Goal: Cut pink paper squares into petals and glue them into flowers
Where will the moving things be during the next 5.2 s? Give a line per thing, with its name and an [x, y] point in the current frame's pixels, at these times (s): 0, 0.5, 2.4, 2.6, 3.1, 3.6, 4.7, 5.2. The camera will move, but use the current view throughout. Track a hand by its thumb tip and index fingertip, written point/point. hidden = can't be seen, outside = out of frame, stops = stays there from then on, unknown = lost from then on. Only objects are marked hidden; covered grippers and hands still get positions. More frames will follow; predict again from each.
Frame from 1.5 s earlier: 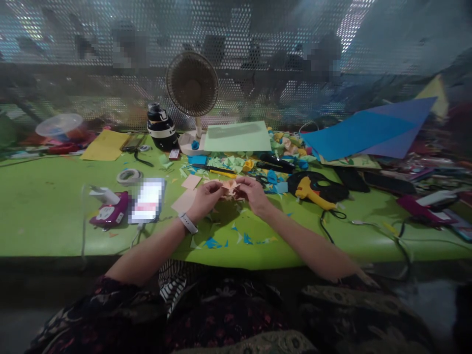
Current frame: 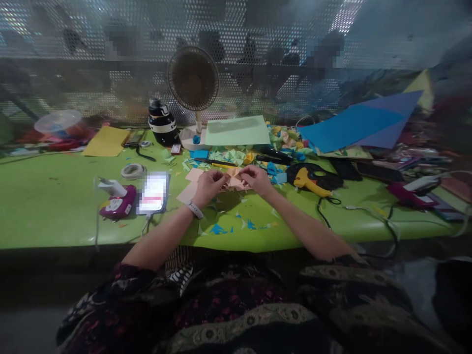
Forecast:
black-handled scissors: hidden hidden hidden hidden hidden [260, 171] [237, 178] [237, 179]
small pink paper square: [194, 175] hidden hidden hidden [219, 167] [223, 168] [212, 162] [213, 164]
thin pink paper strip: [232, 177] [207, 159] [201, 148] hidden hidden hidden hidden hidden
left hand: [230, 175]/[223, 181] [205, 154]/[204, 158] [198, 144]/[198, 149] [213, 151]/[216, 163] [222, 164]/[217, 168] [229, 172]/[227, 171] [220, 161]/[215, 162] [223, 164]/[216, 164]
right hand: [240, 175]/[240, 175] [238, 170]/[242, 172] [205, 152]/[205, 159] [222, 162]/[218, 159] [240, 173]/[235, 170] [264, 177]/[265, 174] [231, 187]/[239, 186] [231, 186]/[240, 185]

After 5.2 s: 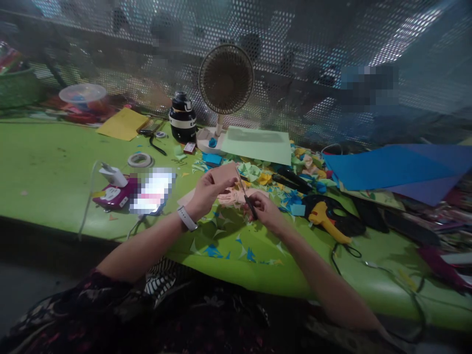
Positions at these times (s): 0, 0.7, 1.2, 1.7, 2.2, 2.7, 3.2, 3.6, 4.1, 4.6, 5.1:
black-handled scissors: [248, 199] [249, 200] [249, 199] [248, 199] [249, 199] [249, 201] [248, 203] [247, 203] [272, 185] [275, 193] [276, 198]
small pink paper square: [225, 174] [226, 175] [225, 175] [225, 175] [227, 177] [227, 179] [228, 183] [228, 185] [216, 173] hidden hidden
left hand: [236, 179]/[228, 176] [236, 181]/[229, 177] [237, 181]/[232, 178] [237, 180]/[232, 178] [238, 183]/[237, 178] [238, 186]/[237, 182] [228, 173]/[235, 174] [229, 173]/[235, 175] [215, 162]/[221, 163] [207, 161]/[201, 153] [214, 169]/[210, 152]
right hand: [239, 207]/[249, 206] [239, 207]/[249, 205] [239, 205]/[250, 206] [240, 204]/[250, 208] [240, 203]/[249, 207] [240, 202]/[250, 207] [241, 202]/[245, 208] [239, 202]/[244, 209] [265, 187]/[268, 192] [277, 197]/[280, 197] [237, 210]/[239, 209]

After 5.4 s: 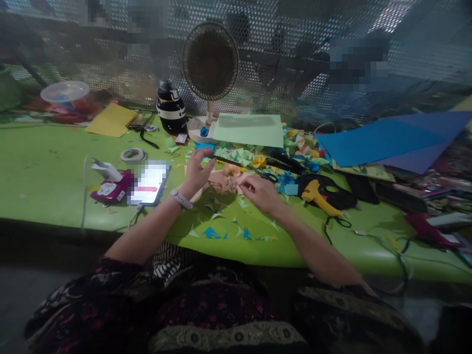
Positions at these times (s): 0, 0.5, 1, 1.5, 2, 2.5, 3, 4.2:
dark blue pen-like tool: hidden hidden hidden hidden [284, 166] [253, 178] [252, 178] [248, 177]
thin pink paper strip: [238, 184] [237, 178] [239, 177] [238, 177] [237, 178] [236, 177] [237, 174] [239, 172]
left hand: [217, 159]/[214, 153] [234, 172]/[234, 179] [237, 180]/[234, 183] [234, 177]/[230, 183] [236, 178]/[230, 187] [236, 179]/[226, 195] [234, 170]/[235, 177] [237, 177]/[236, 181]
right hand: [240, 186]/[240, 189] [243, 182]/[242, 185] [282, 167]/[278, 164] [281, 193]/[276, 189] [285, 174]/[282, 171] [248, 176]/[255, 186] [246, 179]/[243, 179] [247, 173]/[245, 185]

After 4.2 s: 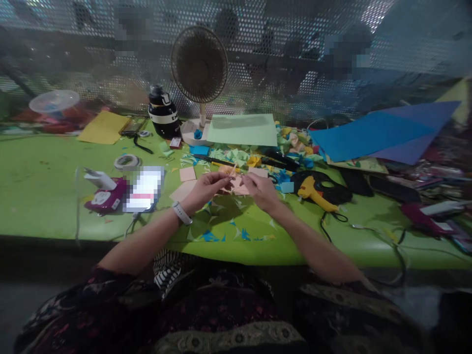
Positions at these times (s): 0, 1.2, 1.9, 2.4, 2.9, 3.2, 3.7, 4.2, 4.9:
thin pink paper strip: [234, 173] [234, 179] [233, 179] [224, 170] stops
left hand: [232, 179]/[231, 183] [234, 183]/[233, 184] [234, 182]/[232, 188] [225, 170]/[221, 177] [224, 170]/[218, 179] [226, 173]/[224, 175] stops
right hand: [242, 174]/[241, 186] [238, 182]/[239, 191] [236, 183]/[239, 194] [232, 187]/[228, 182] [231, 188]/[227, 183] [232, 185]/[228, 182] [232, 186]/[228, 185] stops

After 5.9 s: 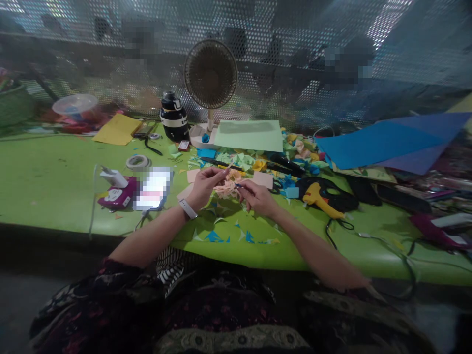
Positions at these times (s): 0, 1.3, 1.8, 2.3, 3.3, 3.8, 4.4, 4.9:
dark blue pen-like tool: [244, 188] [245, 188] [245, 188] [245, 188] [244, 189] [244, 190] [256, 179] [253, 183]
thin pink paper strip: [229, 170] [231, 172] [231, 176] [235, 180] [235, 179] [228, 173] [227, 172] [238, 181]
left hand: [228, 171]/[224, 177] [231, 172]/[228, 176] [234, 174]/[232, 180] [238, 181]/[234, 185] [238, 179]/[234, 182] [231, 171]/[229, 173] [230, 171]/[228, 174] [236, 181]/[234, 186]
right hand: [237, 190]/[235, 191] [236, 190]/[236, 189] [237, 191]/[236, 189] [237, 191]/[236, 189] [237, 192]/[235, 190] [235, 194]/[234, 193] [251, 182]/[250, 181] [243, 187]/[245, 190]

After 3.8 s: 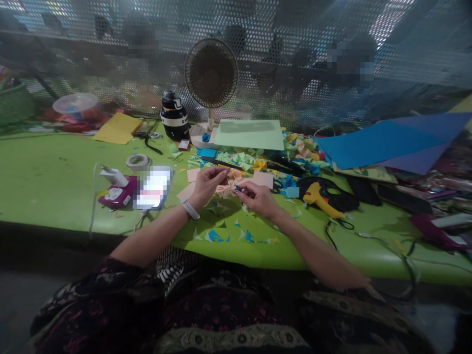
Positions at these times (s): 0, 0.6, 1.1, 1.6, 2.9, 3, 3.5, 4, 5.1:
dark blue pen-like tool: [244, 190] [256, 178] [253, 182] [255, 181] [254, 180] [254, 179] [255, 176] [248, 182] [246, 185]
thin pink paper strip: [228, 172] [228, 171] [238, 180] [238, 182] [243, 186] [243, 184] [238, 181] stops
left hand: [231, 170]/[229, 172] [230, 170]/[228, 174] [237, 180]/[234, 185] [239, 185]/[235, 189] [247, 192]/[246, 192] [245, 191]/[244, 192] [239, 182]/[237, 184] stops
right hand: [236, 194]/[234, 192] [251, 181]/[250, 181] [243, 186]/[245, 189] [246, 187]/[250, 190] [244, 181]/[245, 181] [244, 181]/[246, 181] [255, 170]/[252, 175] [242, 182]/[241, 190] [240, 185]/[243, 197]

